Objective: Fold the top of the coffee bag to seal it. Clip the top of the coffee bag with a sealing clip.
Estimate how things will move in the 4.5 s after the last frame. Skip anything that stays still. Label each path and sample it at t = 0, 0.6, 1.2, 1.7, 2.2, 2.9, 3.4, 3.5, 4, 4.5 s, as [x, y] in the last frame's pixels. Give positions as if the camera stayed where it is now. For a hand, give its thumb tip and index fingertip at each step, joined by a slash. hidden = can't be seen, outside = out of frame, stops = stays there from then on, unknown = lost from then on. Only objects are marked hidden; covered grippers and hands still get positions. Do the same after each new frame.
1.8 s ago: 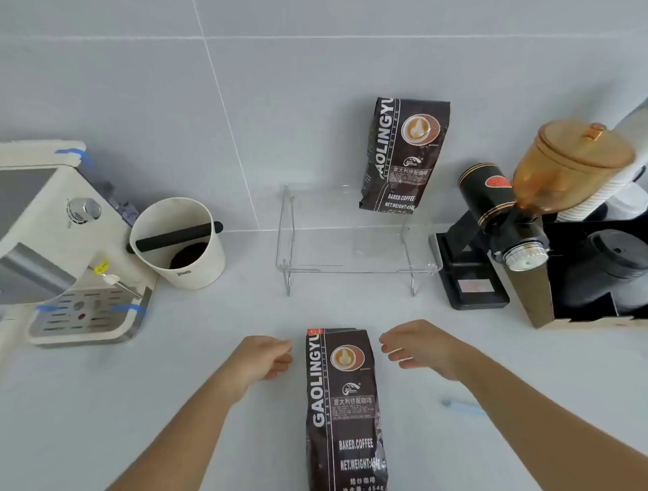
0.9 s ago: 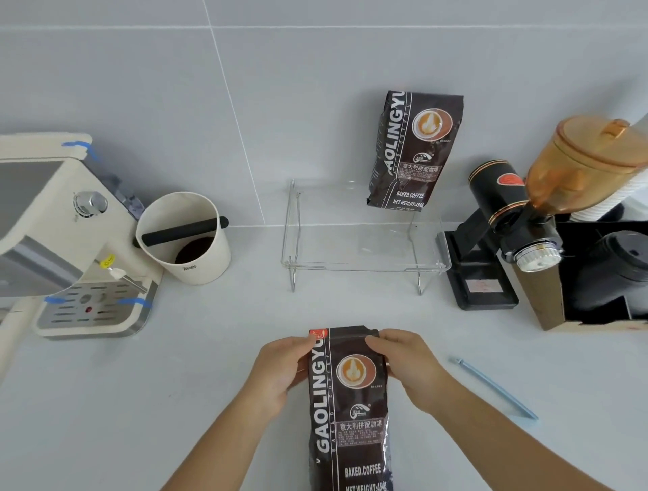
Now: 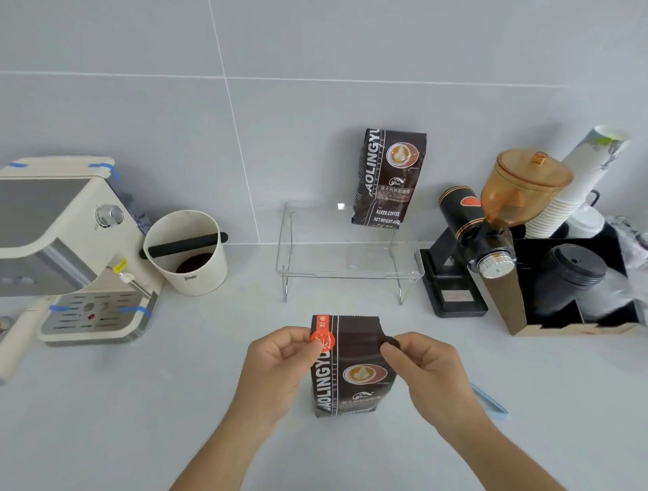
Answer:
dark brown coffee bag: [350, 366] [345, 372] [345, 376] [344, 375] [346, 384] [349, 379] [350, 374] stops
light blue sealing clip: [488, 401] [488, 401] [488, 401] [488, 401] [488, 401] [488, 401] [488, 401] [488, 401] [472, 387] [463, 345]
left hand: [320, 346]/[325, 345] [322, 346]/[327, 319] [325, 345]/[327, 344] [320, 348]/[324, 332] [325, 362]/[332, 356] [313, 356]/[321, 351] [313, 353]/[322, 349] [313, 353]/[324, 347] [314, 352]/[322, 346] [312, 346]/[318, 340]
right hand: [384, 348]/[380, 360] [358, 343]/[348, 331] [363, 335]/[356, 345] [362, 359]/[350, 329] [362, 357]/[352, 355] [391, 348]/[381, 345] [478, 378]/[471, 366] [483, 385]/[475, 372] [492, 390]/[489, 398] [459, 341]/[458, 343]

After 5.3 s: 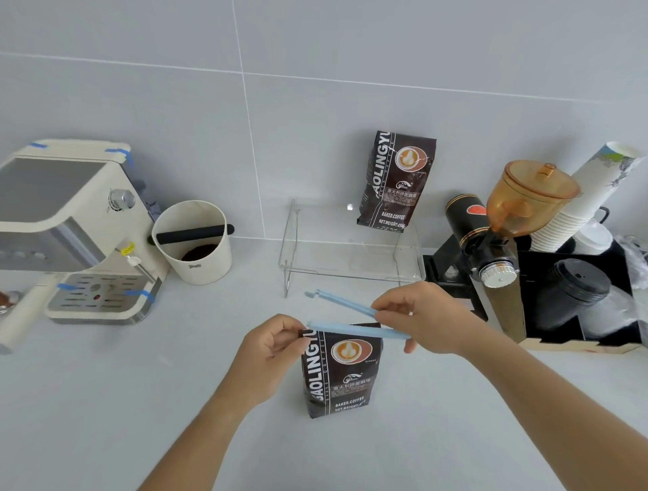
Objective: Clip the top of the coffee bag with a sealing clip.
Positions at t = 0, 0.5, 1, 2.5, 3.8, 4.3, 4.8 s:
dark brown coffee bag: [341, 371] [345, 366] [346, 364] [343, 366] [338, 369] [340, 365] [335, 354]
light blue sealing clip: [356, 319] [360, 333] [351, 336] [336, 325] [321, 328] [331, 320] [325, 296]
left hand: [305, 342]/[306, 339] [313, 334]/[304, 301] [313, 337]/[317, 322] [309, 343]/[314, 317] [295, 335]/[306, 326] [316, 365]/[316, 332] [321, 385]/[309, 326]
right hand: [378, 314]/[372, 319] [373, 313]/[362, 316] [363, 315]/[355, 322] [376, 336]/[375, 327] [370, 339]/[369, 330] [370, 357]/[362, 329] [360, 378]/[355, 342]

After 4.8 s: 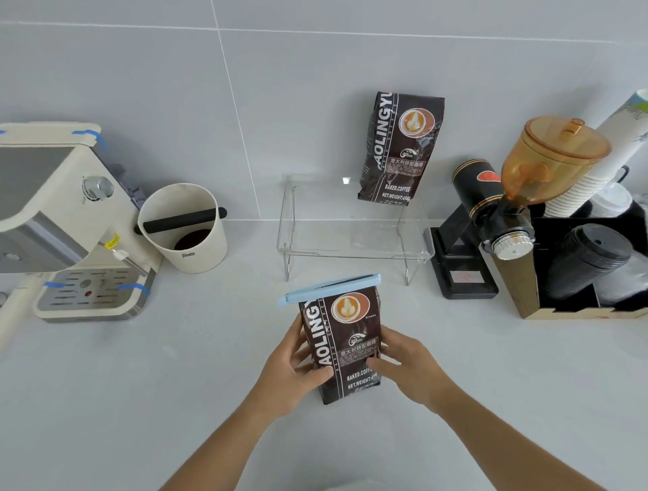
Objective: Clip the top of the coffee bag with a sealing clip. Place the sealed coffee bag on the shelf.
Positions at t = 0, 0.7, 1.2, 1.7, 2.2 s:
dark brown coffee bag: [343, 340] [341, 289] [339, 188] [330, 148] [326, 144]
light blue sealing clip: [331, 289] [329, 212] [329, 95] [321, 73] [319, 87]
left hand: [331, 373]/[314, 313] [318, 312]/[313, 279] [322, 205]/[321, 179] [316, 161]/[319, 152] [315, 154]/[315, 146]
right hand: [370, 363]/[364, 326] [368, 312]/[357, 283] [367, 217]/[357, 186] [352, 178]/[347, 144] [345, 173]/[344, 134]

